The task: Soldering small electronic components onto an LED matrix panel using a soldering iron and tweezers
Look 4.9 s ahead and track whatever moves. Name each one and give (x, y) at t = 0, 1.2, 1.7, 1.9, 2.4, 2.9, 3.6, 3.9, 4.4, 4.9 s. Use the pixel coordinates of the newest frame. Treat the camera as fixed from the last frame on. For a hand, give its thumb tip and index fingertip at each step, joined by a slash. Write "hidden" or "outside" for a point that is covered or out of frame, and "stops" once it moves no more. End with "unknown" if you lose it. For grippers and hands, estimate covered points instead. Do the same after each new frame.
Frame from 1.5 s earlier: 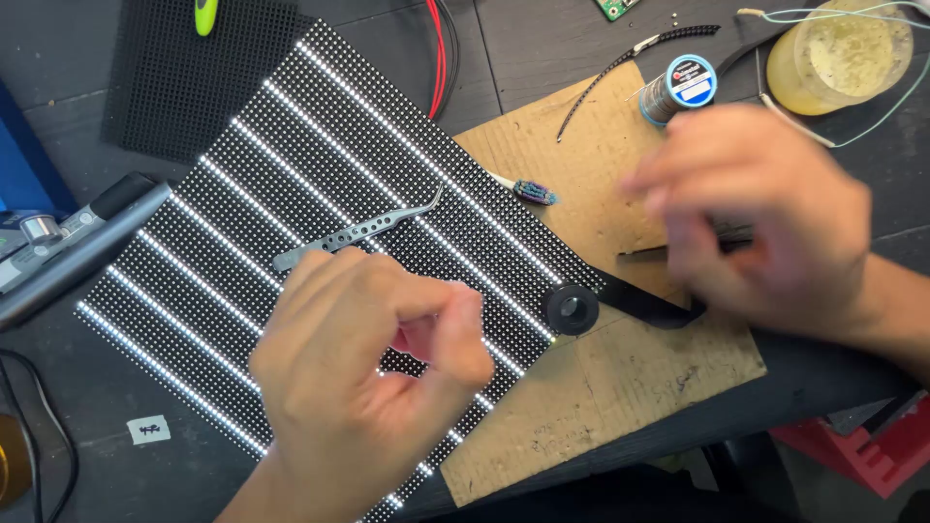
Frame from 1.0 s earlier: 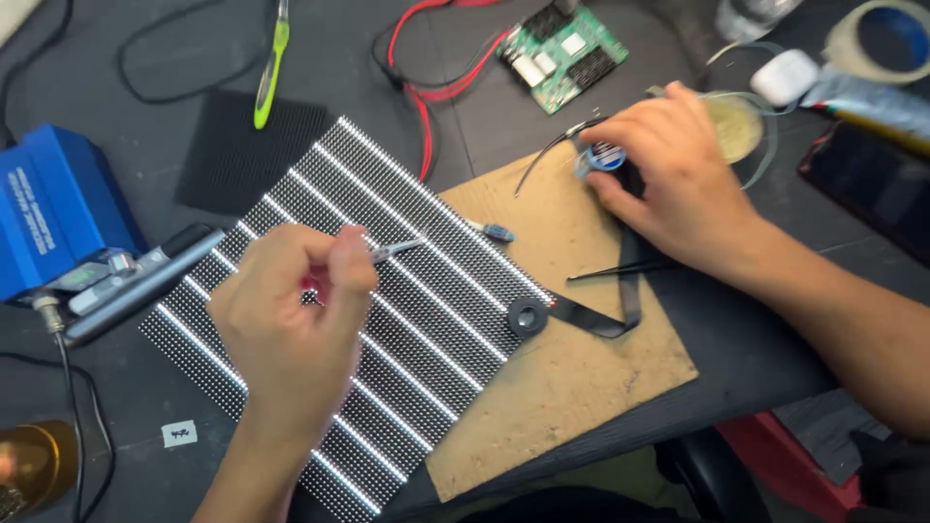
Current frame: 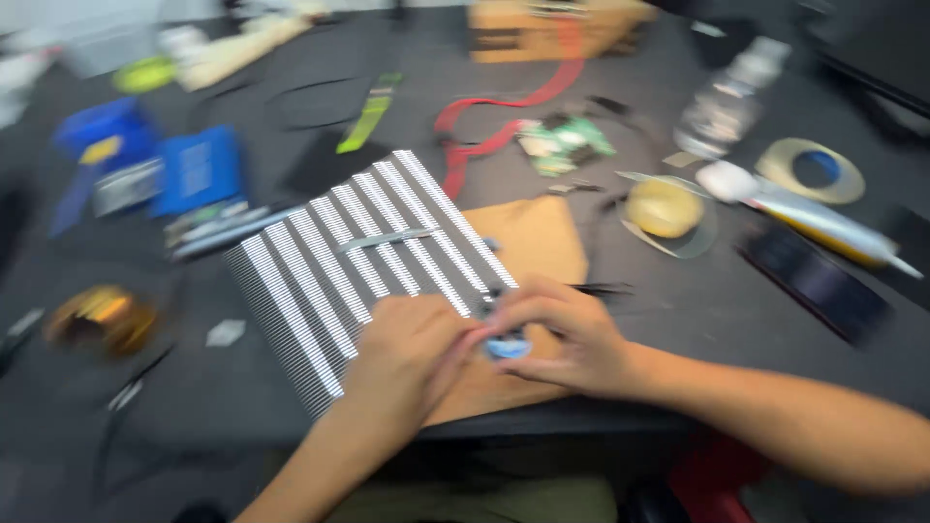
blue solder wire spool: (506, 343) hidden hidden hidden (483, 308) (478, 315) (475, 309) (473, 308) (474, 304) (471, 300)
blue and yellow soldering iron: (87, 166) (64, 188) outside hidden (234, 217) (302, 174) (360, 194) (369, 202) (381, 210) (382, 207)
left hand: (484, 335)/(477, 336) (86, 211)/(94, 182) outside outside (265, 210)/(269, 201) (341, 263)/(346, 259) (371, 291)/(381, 303) (384, 294)/(383, 303) (395, 304)/(388, 308) (394, 295)/(386, 306)

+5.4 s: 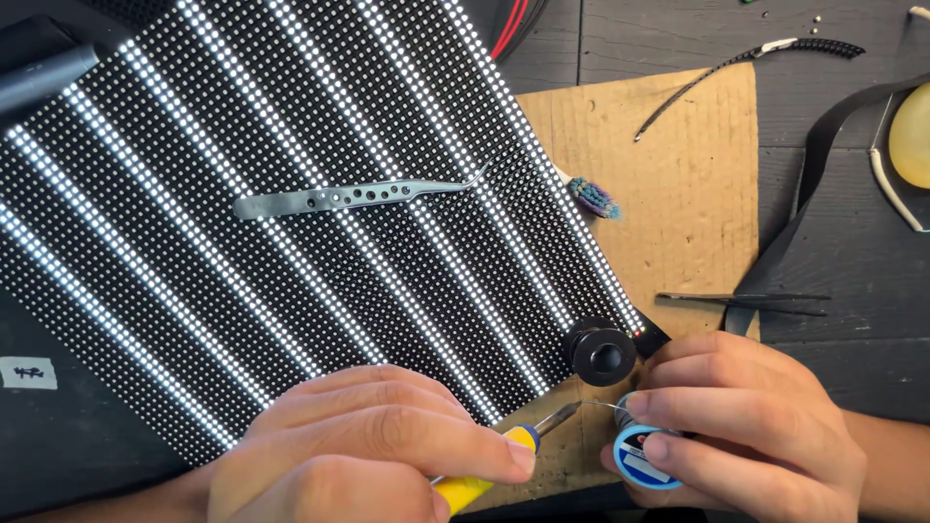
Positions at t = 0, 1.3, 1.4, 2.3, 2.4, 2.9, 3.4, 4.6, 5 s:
blue solder wire spool: (647, 450) (783, 258) (767, 225) (737, 213) stops
black tweezers: (744, 302) (744, 302) (744, 302) (884, 314) (885, 405) (838, 416) (690, 472) (640, 430) (637, 428)
left hand: (445, 507)/(417, 502) (467, 499)/(439, 508) (457, 518)/(435, 519) outside/(448, 497) outside/(444, 500) outside/(427, 515) (444, 509)/(440, 497) (455, 514)/(434, 508) (463, 507)/(434, 508)
right hand: (625, 462)/(651, 440) (747, 268)/(813, 215) (728, 236)/(784, 195) (824, 344)/(889, 363) (913, 375)/(887, 346) (861, 422)/(761, 403) (763, 521)/(738, 494) (692, 471)/(648, 443) (688, 466)/(643, 443)

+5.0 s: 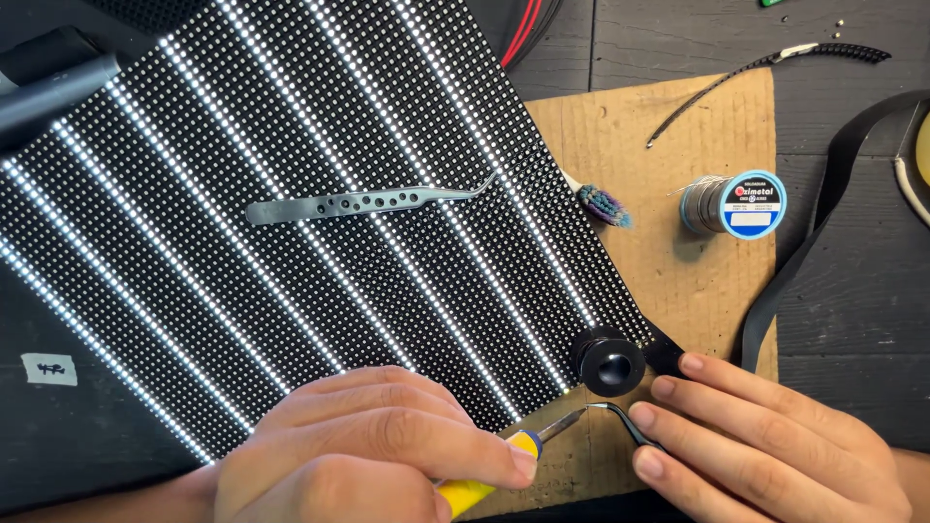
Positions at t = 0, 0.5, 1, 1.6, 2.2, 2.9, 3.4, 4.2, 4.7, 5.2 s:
black tweezers: (639, 433) (639, 434) (637, 433) (636, 435) (640, 439) (747, 304) (804, 230) (866, 279) (861, 330) (855, 396)
small black round loupe: (609, 363) (609, 363) (609, 363) (609, 363) (609, 363) (609, 363) (609, 363) (609, 363) (609, 363) (712, 298)
left hand: (452, 507)/(424, 507) (442, 511)/(424, 504) (456, 511)/(428, 504) (448, 510)/(419, 511) outside/(423, 519) unknown
right hand: (692, 474)/(645, 448) (679, 468)/(640, 450) (676, 465)/(640, 451) (665, 464)/(637, 453) (678, 470)/(643, 452) (807, 502)/(819, 467) (761, 248)/(753, 180) (831, 281)/(793, 255) (669, 457)/(703, 371) (703, 363)/(741, 287)

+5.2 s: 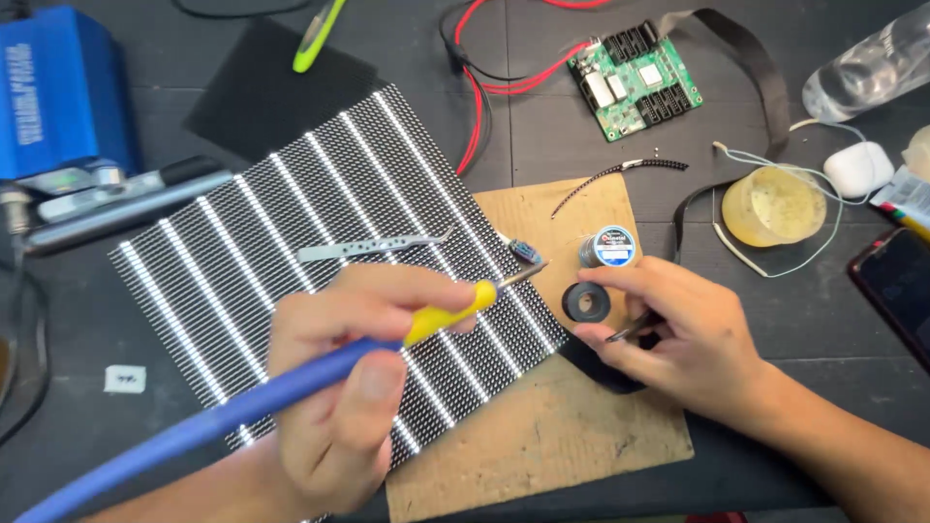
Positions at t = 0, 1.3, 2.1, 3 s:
blue and yellow soldering iron: (385, 338) (435, 302) (446, 301) (467, 318)
black tweezers: (636, 325) (761, 262) (685, 271) (679, 272)
small black round loupe: (586, 302) (602, 277) stops
left hand: (378, 359)/(396, 324) (423, 316)/(425, 306) (435, 306)/(439, 308) (442, 327)/(446, 331)
right hand: (576, 332)/(583, 282) (716, 267)/(703, 249) (675, 289)/(670, 267) (643, 292)/(640, 277)

